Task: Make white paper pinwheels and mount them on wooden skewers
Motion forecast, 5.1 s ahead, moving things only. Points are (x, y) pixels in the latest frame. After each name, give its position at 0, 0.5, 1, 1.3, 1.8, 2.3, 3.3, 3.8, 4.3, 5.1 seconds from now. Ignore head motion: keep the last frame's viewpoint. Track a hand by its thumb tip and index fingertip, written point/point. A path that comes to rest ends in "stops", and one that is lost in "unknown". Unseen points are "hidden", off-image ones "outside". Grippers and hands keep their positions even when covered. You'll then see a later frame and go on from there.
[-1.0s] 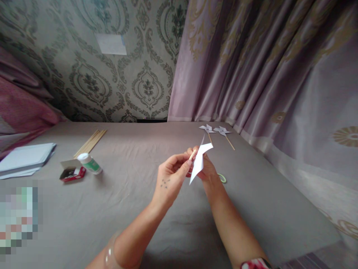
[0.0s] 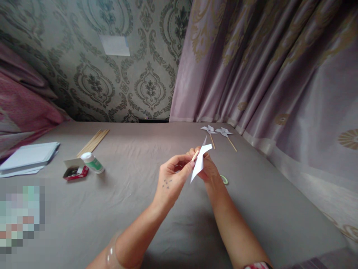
white paper pinwheel: (200, 160) (192, 151) (182, 150) (181, 151) (178, 153) (174, 154) (176, 151) (185, 147) (171, 139) (172, 140)
wooden skewer: (194, 158) (173, 186) (173, 180) (173, 178) (172, 178) (170, 178) (171, 178) (176, 170) (167, 163) (168, 163)
left hand: (196, 163)/(195, 161) (192, 161)/(189, 157) (183, 163)/(180, 158) (183, 162)/(179, 158) (176, 159)/(177, 154) (175, 158)/(177, 155) (176, 158)/(178, 154) (176, 185)/(174, 189) (170, 178)/(170, 180) (170, 178)/(171, 181)
right hand: (195, 157)/(197, 158) (193, 153)/(191, 149) (183, 152)/(181, 151) (182, 153)/(181, 152) (178, 155)/(179, 156) (176, 158)/(177, 158) (179, 154)/(177, 152) (186, 148)/(184, 149) (187, 152)/(185, 142) (182, 187)/(172, 190)

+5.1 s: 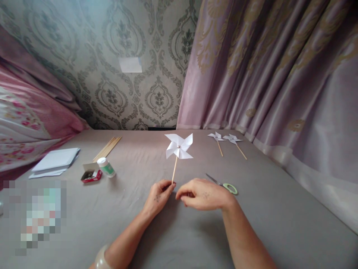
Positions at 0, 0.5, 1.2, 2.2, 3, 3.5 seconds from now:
white paper pinwheel: (179, 146) (187, 151) (185, 150) (157, 139) (181, 133) (201, 134)
wooden skewer: (175, 170) (178, 172) (177, 171) (162, 160) (188, 150) (203, 148)
left hand: (177, 185)/(177, 188) (177, 186)/(178, 190) (177, 185)/(178, 189) (170, 173)/(171, 175) (167, 171)/(170, 175) (171, 177)/(171, 181)
right hand: (188, 194)/(178, 197) (204, 176)/(197, 173) (192, 172)/(187, 169) (167, 181)/(166, 182) (193, 165)/(193, 165) (204, 159)/(205, 159)

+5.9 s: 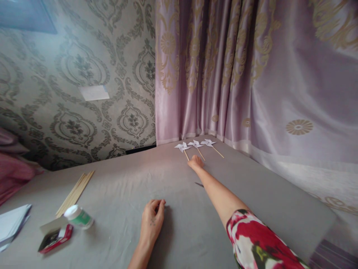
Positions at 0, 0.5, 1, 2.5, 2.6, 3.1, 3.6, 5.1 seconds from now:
left hand: (165, 200)/(166, 207) (164, 200)/(166, 207) (164, 200)/(166, 207) (165, 206)/(167, 213) (165, 209)/(166, 217) (145, 239)/(148, 241) (90, 264)/outside outside

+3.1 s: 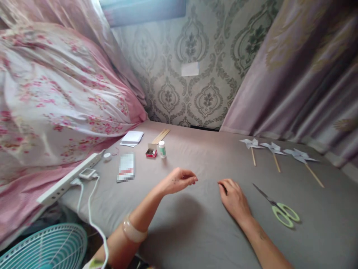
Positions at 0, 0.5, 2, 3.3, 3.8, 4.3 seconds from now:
left hand: (197, 180)/(197, 184) (167, 169)/(162, 180) (131, 137)/(131, 136) (136, 143)/(132, 137) stops

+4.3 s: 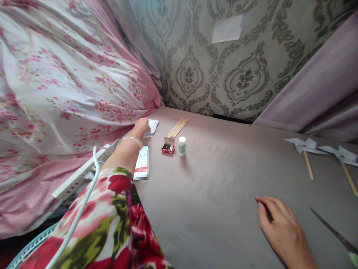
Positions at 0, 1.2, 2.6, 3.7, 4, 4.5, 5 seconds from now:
white paper square: hidden (145, 119) (274, 193) (269, 195) (277, 198) (280, 196) (285, 193)
left hand: (149, 132)/(146, 124) (149, 126)/(146, 127) (262, 202)/(262, 203) (264, 192)/(258, 194) (274, 196)/(263, 196) (283, 204)/(267, 202) (286, 208)/(271, 198)
right hand: (260, 207)/(257, 200) (261, 205)/(255, 199) (297, 209)/(267, 194) (265, 206)/(263, 201) (272, 206)/(268, 204) (277, 204)/(277, 202) (278, 203)/(279, 201)

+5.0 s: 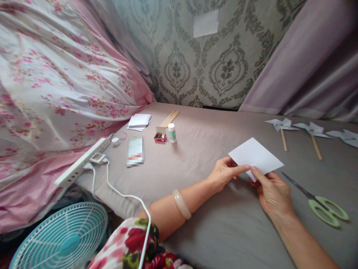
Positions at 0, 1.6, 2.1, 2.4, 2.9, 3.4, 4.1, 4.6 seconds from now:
white paper square: (256, 158) (242, 148) (238, 147) (233, 140) (230, 131) (241, 131) (253, 135) (252, 135)
green-handled scissors: (317, 201) (327, 209) (315, 195) (307, 185) (257, 177) (256, 181) (260, 180) (259, 180)
left hand: (253, 166)/(246, 165) (237, 156)/(231, 162) (237, 156)/(231, 161) (233, 150)/(228, 156) (232, 142)/(226, 147) (240, 145)/(233, 149) (250, 149)/(244, 152) (250, 149)/(244, 152)
right hand: (251, 167)/(253, 168) (321, 215)/(348, 223) unknown

